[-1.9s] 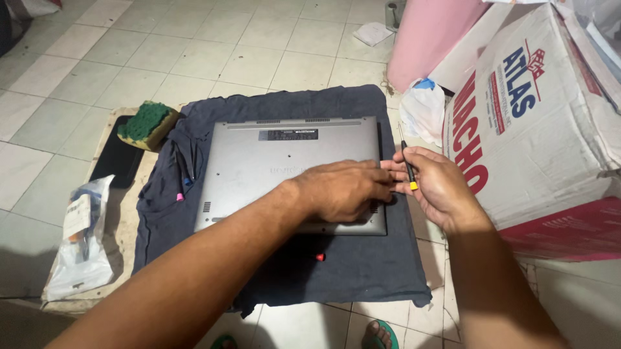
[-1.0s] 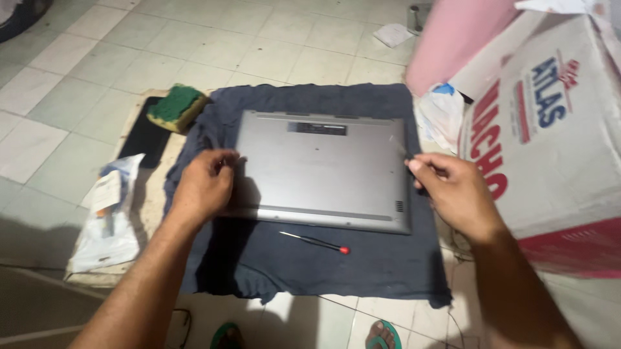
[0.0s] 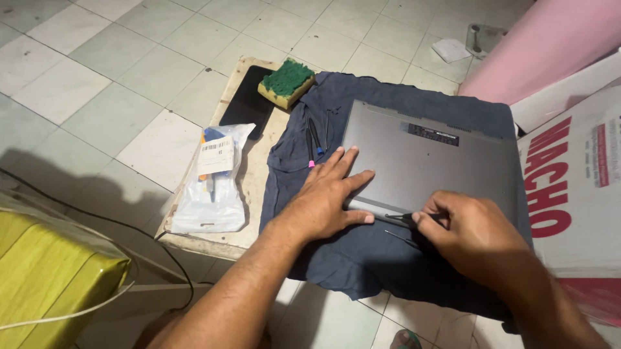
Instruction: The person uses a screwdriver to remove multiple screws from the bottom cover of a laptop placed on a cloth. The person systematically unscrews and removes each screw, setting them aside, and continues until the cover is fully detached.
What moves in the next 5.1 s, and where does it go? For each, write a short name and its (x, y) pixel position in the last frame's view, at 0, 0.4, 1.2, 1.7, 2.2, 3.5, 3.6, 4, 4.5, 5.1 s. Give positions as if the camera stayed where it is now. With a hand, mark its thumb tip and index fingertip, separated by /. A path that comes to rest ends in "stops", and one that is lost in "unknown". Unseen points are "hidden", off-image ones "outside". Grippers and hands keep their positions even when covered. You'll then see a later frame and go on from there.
black screwdriver with yellow cap: (411, 217) (408, 212) (397, 210) (395, 210) (391, 214) (389, 208) (391, 206) (392, 210) (390, 213) (371, 194)
left hand: (372, 225)/(372, 173) (372, 218)/(370, 169) (372, 216)/(372, 168) (373, 216)/(373, 169) (373, 217)/(373, 169) (372, 213)/(371, 167) (370, 214)/(370, 165) (372, 219)/(364, 158) (357, 224)/(335, 153) (351, 214)/(339, 161)
right hand: (415, 219)/(427, 218) (402, 210)/(424, 216) (397, 210)/(411, 209) (398, 205)/(419, 212) (393, 221)/(412, 219) (395, 210)/(406, 210) (394, 200)/(410, 202) (392, 208)/(412, 209) (392, 215)/(411, 217) (365, 192)/(381, 194)

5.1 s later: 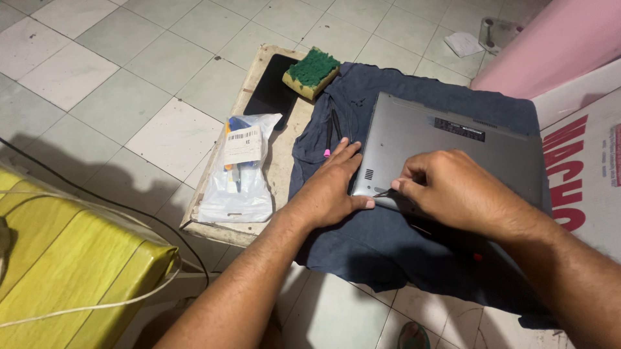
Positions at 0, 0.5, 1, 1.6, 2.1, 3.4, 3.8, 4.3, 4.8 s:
black screwdriver with yellow cap: (396, 188) (388, 178) (387, 180) (380, 183) (375, 182) (378, 178) (468, 195) (513, 231) (506, 232)
left hand: (372, 208)/(361, 155) (373, 207)/(361, 154) (371, 213)/(359, 147) (372, 213)/(360, 146) (374, 211)/(361, 146) (382, 203)/(369, 139) (405, 212)/(408, 183) (459, 233)/(459, 201) (466, 232)/(470, 198)
right hand: (390, 186)/(406, 188) (389, 175)/(398, 172) (385, 186)/(394, 182) (384, 183)/(405, 187) (378, 181)/(394, 176) (383, 171)/(403, 172) (458, 199)/(485, 203) (507, 233)/(520, 237) (500, 233)/(519, 248)

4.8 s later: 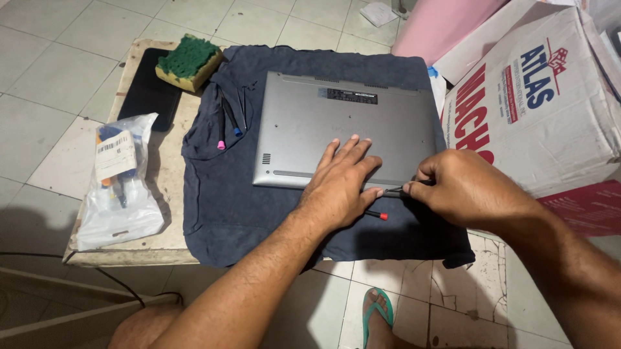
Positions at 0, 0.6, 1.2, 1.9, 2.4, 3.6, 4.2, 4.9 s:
black screwdriver with yellow cap: (409, 187) (396, 191) (391, 192) (395, 190) (389, 191) (438, 136) (456, 140) (458, 136)
left hand: (380, 195)/(379, 161) (380, 195)/(378, 165) (380, 195)/(378, 164) (381, 195)/(379, 165) (380, 195)/(378, 165) (275, 125)/(260, 108) (272, 117)/(268, 103) (258, 107)/(258, 95)
right hand: (403, 190)/(424, 200) (398, 192)/(405, 185) (393, 190)/(410, 192) (399, 184)/(417, 189) (410, 203)/(419, 204) (438, 140)/(429, 151) (462, 127)/(447, 134) (465, 124)/(449, 132)

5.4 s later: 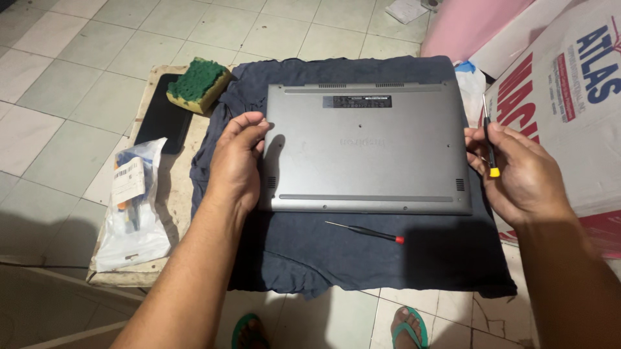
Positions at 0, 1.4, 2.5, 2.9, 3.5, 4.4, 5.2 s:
black screwdriver with yellow cap: (489, 142) (368, 196) (356, 197) (333, 198) (328, 199) (339, 197) (333, 200)
left hand: (263, 126)/(261, 115) (313, 212)/(304, 153) (316, 214)/(326, 195) (312, 205)/(327, 193) (317, 204)/(325, 195) (319, 205)/(320, 176) (324, 203)/(323, 167)
right hand: (497, 125)/(477, 136) (357, 208)/(354, 196) (358, 210)/(368, 203) (336, 192)/(347, 184) (322, 197)/(351, 205) (343, 197)/(372, 208) (334, 205)/(360, 208)

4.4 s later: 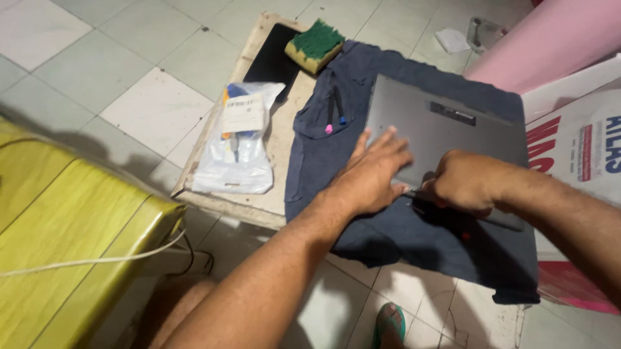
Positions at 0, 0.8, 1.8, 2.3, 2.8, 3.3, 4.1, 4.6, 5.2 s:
black screwdriver with yellow cap: (419, 190) (423, 190) (422, 192) (421, 191) (421, 193) (454, 188) (456, 194) (496, 181) (525, 169)
left hand: (401, 192)/(409, 168) (405, 192)/(411, 161) (408, 192)/(414, 160) (404, 191)/(412, 161) (403, 192)/(412, 161) (407, 194)/(413, 162) (404, 194)/(412, 161) (395, 153)/(382, 123) (377, 124)/(376, 113)
right hand: (426, 191)/(447, 207) (426, 194)/(444, 204) (424, 187)/(448, 196) (423, 193)/(442, 200) (441, 200)/(456, 205) (449, 197)/(452, 197) (446, 201)/(444, 190) (491, 183)/(492, 180) (523, 173)/(519, 176)

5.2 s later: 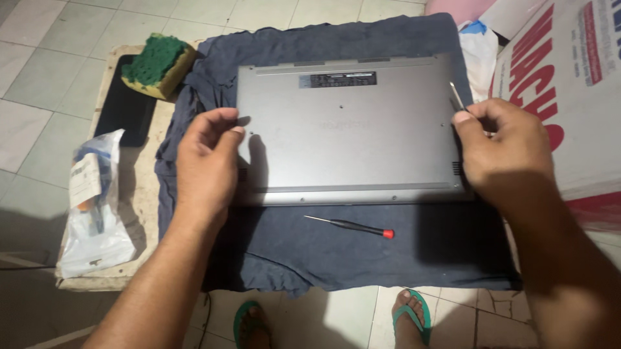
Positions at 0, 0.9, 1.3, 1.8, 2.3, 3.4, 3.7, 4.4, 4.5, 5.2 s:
black screwdriver with yellow cap: (465, 111) (487, 125) (488, 127) (471, 107) (471, 102) (489, 123) (488, 123) (336, 177) (316, 191) (261, 188)
left hand: (238, 131)/(236, 115) (226, 127)/(224, 111) (232, 127)/(231, 113) (237, 128)/(235, 113) (236, 131)/(233, 109) (217, 127)/(218, 121) (235, 131)/(233, 110) (238, 181)/(241, 164) (237, 187)/(240, 168) (245, 199)/(244, 162)
right hand: (460, 117)/(463, 121) (493, 103)/(474, 109) (486, 106)/(468, 112) (469, 118)/(458, 125) (472, 114)/(456, 119) (494, 100)/(478, 106) (483, 95)/(468, 104) (332, 191)/(325, 176) (319, 202)/(324, 189) (254, 189)/(280, 186)

